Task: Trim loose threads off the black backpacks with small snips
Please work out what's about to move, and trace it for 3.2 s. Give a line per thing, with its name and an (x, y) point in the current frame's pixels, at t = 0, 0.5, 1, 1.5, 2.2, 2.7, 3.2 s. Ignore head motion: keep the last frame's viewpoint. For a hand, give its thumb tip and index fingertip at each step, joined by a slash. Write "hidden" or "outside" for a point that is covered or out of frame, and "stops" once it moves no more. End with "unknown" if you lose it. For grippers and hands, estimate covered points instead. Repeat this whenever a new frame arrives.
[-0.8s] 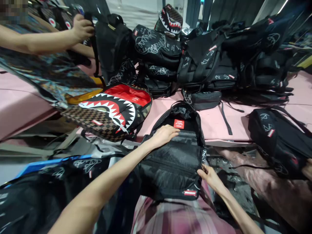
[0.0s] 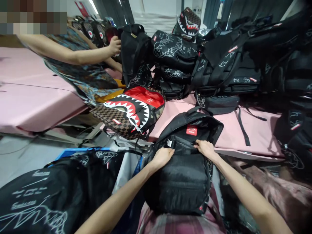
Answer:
black backpack with white scribble print: (180, 164) (182, 163) (185, 162) (187, 161) (187, 160) (184, 161) (202, 160)
small thread snips: hidden hidden hidden hidden (231, 140) (236, 146) (246, 157)
left hand: (173, 149)/(172, 153) (172, 149)/(176, 145) (174, 147)/(176, 146) (175, 145)/(175, 146) (178, 138)/(182, 134) unknown
right hand: (194, 145)/(196, 144) (197, 145)/(198, 144) (201, 122)/(198, 121) (207, 129)/(203, 127) (225, 138)/(222, 138) (221, 161)/(213, 163) (233, 153)/(234, 141)

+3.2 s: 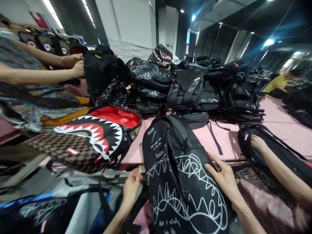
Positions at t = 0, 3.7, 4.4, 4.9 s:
black backpack with white scribble print: (181, 179) (184, 150) (176, 155) (175, 208)
small thread snips: (216, 166) hidden hidden (191, 205)
left hand: (144, 172)/(144, 170) (189, 158)/(181, 162) (172, 163)/(181, 150) (172, 207)/(167, 193)

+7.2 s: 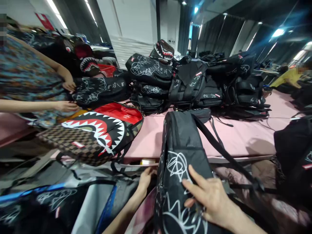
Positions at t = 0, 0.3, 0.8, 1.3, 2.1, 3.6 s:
black backpack with white scribble print: (184, 175) (163, 186) (165, 182) (164, 191) (166, 188) hidden
small thread snips: (200, 211) outside (177, 191) (180, 196) hidden hidden
left hand: (152, 160)/(151, 160) (169, 153)/(176, 139) (170, 177)/(188, 149) (171, 169)/(181, 149) (157, 210)/(161, 211) unknown
right hand: (191, 200)/(184, 183) (170, 221)/(161, 210) (172, 201)/(170, 189) (170, 203)/(165, 191) (180, 209)/(177, 213) unknown

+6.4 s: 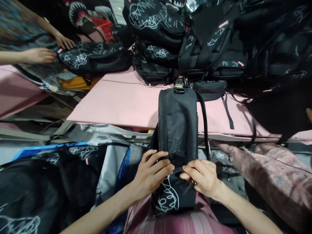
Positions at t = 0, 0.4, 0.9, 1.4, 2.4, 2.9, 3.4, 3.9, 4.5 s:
black backpack with white scribble print: (176, 151) (180, 143) (208, 136) (201, 102) (210, 71) (212, 75) (202, 87) (188, 103) (188, 108)
small thread snips: (192, 182) (196, 146) (244, 178) (278, 131) (274, 48) (243, 60) hidden hidden outside
left hand: (169, 167)/(173, 168) (173, 116)/(160, 100) (211, 93)/(198, 92) (201, 103)/(189, 110) unknown
right hand: (184, 171)/(182, 166) (192, 144)/(186, 139) (219, 159)/(234, 141) (259, 116)/(264, 103) (271, 41)/(273, 37) (245, 57)/(243, 48) outside/(239, 18) (220, 14)/(210, 22) outside/(222, 23)

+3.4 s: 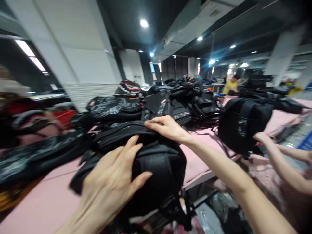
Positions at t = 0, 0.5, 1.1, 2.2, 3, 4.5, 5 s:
black backpack with white scribble print: (136, 174) (133, 188) (133, 192) (141, 190) (135, 192) hidden hidden
small thread snips: hidden hidden (140, 120) (161, 122) (176, 155) (135, 167) (147, 164)
left hand: (146, 169)/(141, 145) (157, 182)/(148, 144) (152, 201)/(141, 178) (125, 129)/(120, 142) (101, 124)/(108, 131) unknown
right hand: (148, 124)/(149, 128) (137, 134)/(137, 132) (129, 126)/(145, 128) (153, 133)/(159, 136) (159, 164)/(177, 161) (147, 151)/(137, 157) (124, 178)/(131, 182)

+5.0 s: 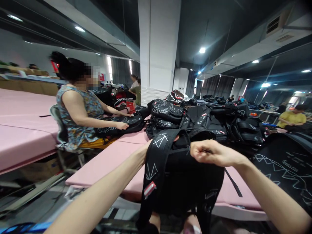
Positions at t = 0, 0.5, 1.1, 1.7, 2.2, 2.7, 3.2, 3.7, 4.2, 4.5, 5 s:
black backpack with white scribble print: hidden (184, 177) (188, 171) (191, 172) (189, 178) (192, 177) (191, 182) (217, 191) (178, 220) (176, 213) (175, 207)
small thread snips: (207, 152) (185, 127) (208, 131) (194, 141) (196, 141) (237, 169) (222, 188) (286, 175) (195, 196) (193, 186) (177, 186)
right hand: (194, 153)/(195, 159) (180, 130)/(182, 133) (203, 136)/(203, 125) (199, 140)/(197, 140) (201, 142)/(198, 141) (223, 165)/(223, 161) (210, 185)/(210, 187) (255, 161)/(249, 165) (188, 194)/(189, 196) (190, 189)/(193, 183) (180, 190)/(178, 182)

